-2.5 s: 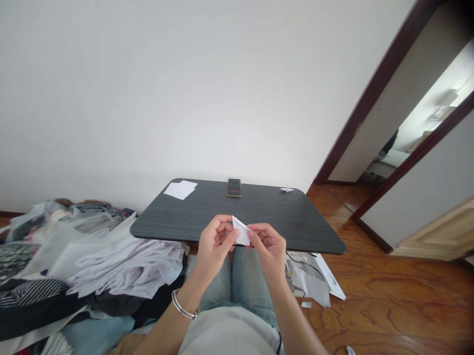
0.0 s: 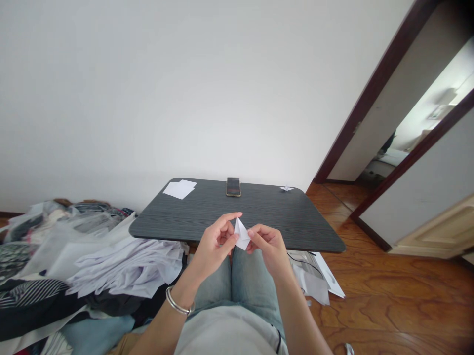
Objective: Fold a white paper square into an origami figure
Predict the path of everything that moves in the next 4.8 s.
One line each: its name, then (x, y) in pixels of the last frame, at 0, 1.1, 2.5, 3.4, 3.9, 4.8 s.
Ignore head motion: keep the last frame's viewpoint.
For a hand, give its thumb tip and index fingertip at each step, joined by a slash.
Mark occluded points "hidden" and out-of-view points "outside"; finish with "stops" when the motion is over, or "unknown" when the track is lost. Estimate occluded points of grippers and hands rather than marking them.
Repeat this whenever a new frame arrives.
folded white origami paper: (241, 235) (240, 243) (237, 239) (240, 229) (241, 224) (240, 228)
left hand: (242, 234)/(243, 215) (245, 228)/(240, 241) (236, 227)/(237, 237) (236, 224)/(235, 222) (241, 227)/(238, 234) (240, 230)/(237, 233)
right hand: (248, 231)/(247, 240) (242, 241)/(248, 248) (240, 235)/(242, 242) (246, 229)/(247, 236) stops

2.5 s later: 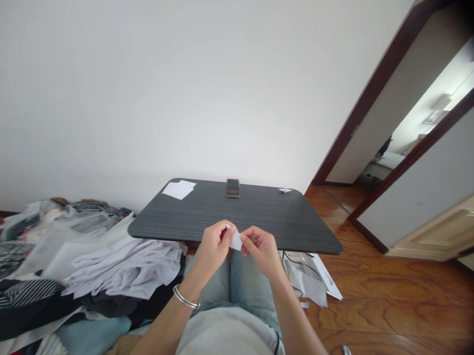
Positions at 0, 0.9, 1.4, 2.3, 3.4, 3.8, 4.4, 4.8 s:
folded white origami paper: (236, 240) (239, 229) stops
left hand: (235, 228)/(236, 238) (235, 224)/(234, 222) (240, 227)/(236, 235) (239, 230)/(236, 233) (238, 230)/(235, 229) (236, 228)/(238, 229) (237, 231)/(237, 223) (234, 224)/(233, 233)
right hand: (239, 236)/(240, 242) (245, 229)/(246, 236) (248, 228)/(247, 235) (247, 229)/(242, 235) (247, 228)/(243, 232) (239, 236)/(246, 220) (249, 228)/(246, 226) (250, 228)/(246, 228)

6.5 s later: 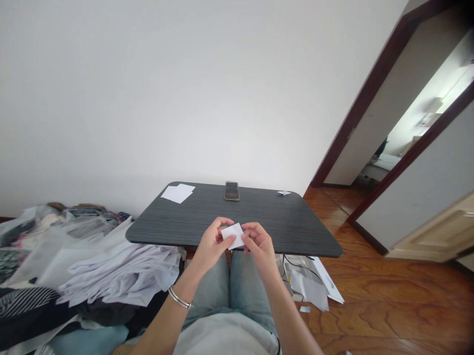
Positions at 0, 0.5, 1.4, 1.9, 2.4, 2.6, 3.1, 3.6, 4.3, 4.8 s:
left hand: (239, 235)/(233, 224) (239, 240)/(236, 230) (236, 236)/(237, 223) (238, 236)/(237, 223) (240, 238)/(241, 226) (240, 240)/(242, 228) (243, 250)/(241, 229) (233, 235)/(238, 225) (233, 236)/(241, 227) (229, 234)/(238, 226)
right hand: (242, 234)/(243, 228) (247, 232)/(245, 228) (245, 243)/(245, 224) (244, 242)/(245, 224) (244, 237)/(247, 222) (244, 235)/(244, 225) (244, 238)/(244, 229) (247, 236)/(242, 232) (248, 238)/(238, 237) (244, 238)/(240, 238)

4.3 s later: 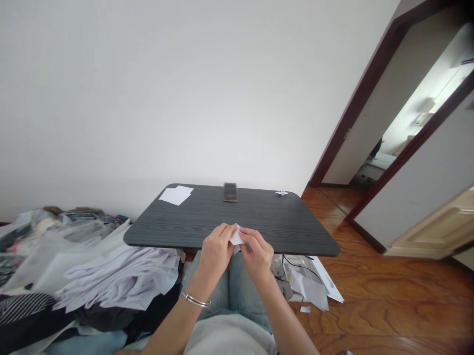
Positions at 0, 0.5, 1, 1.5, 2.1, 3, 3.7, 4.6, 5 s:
right hand: (246, 238)/(236, 238) (242, 239)/(238, 239) (243, 239)/(240, 227) (239, 240)/(237, 229) (242, 239)/(241, 229) (240, 234)/(240, 228) (239, 235)/(240, 227) (240, 237)/(240, 231) (240, 240)/(240, 233)

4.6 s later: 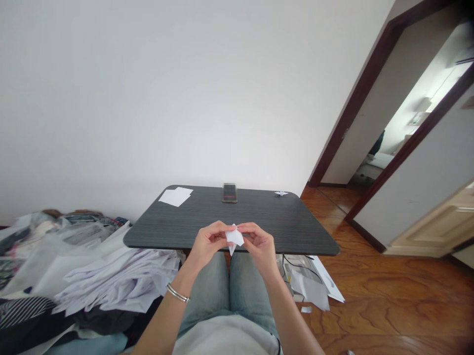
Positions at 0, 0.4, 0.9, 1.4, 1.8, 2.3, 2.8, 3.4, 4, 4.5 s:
left hand: (235, 242)/(235, 229) (233, 242)/(236, 230) (235, 244)/(239, 231) (236, 248)/(238, 234) (236, 248)/(239, 233) (236, 245)/(238, 231) (237, 237)/(237, 231) (236, 232)/(235, 230) (237, 233)/(237, 228) (239, 236)/(240, 229)

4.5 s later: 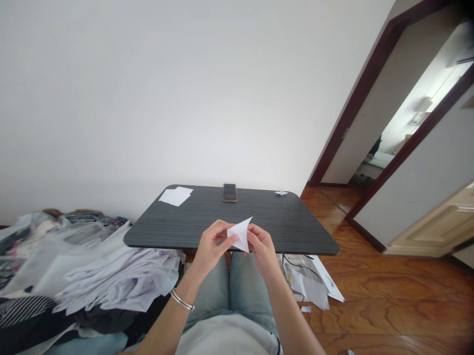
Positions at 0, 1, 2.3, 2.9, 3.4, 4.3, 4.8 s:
left hand: (239, 236)/(240, 229) (235, 234)/(235, 236) (237, 241)/(239, 242) (237, 235)/(235, 227) (239, 239)/(238, 224) stops

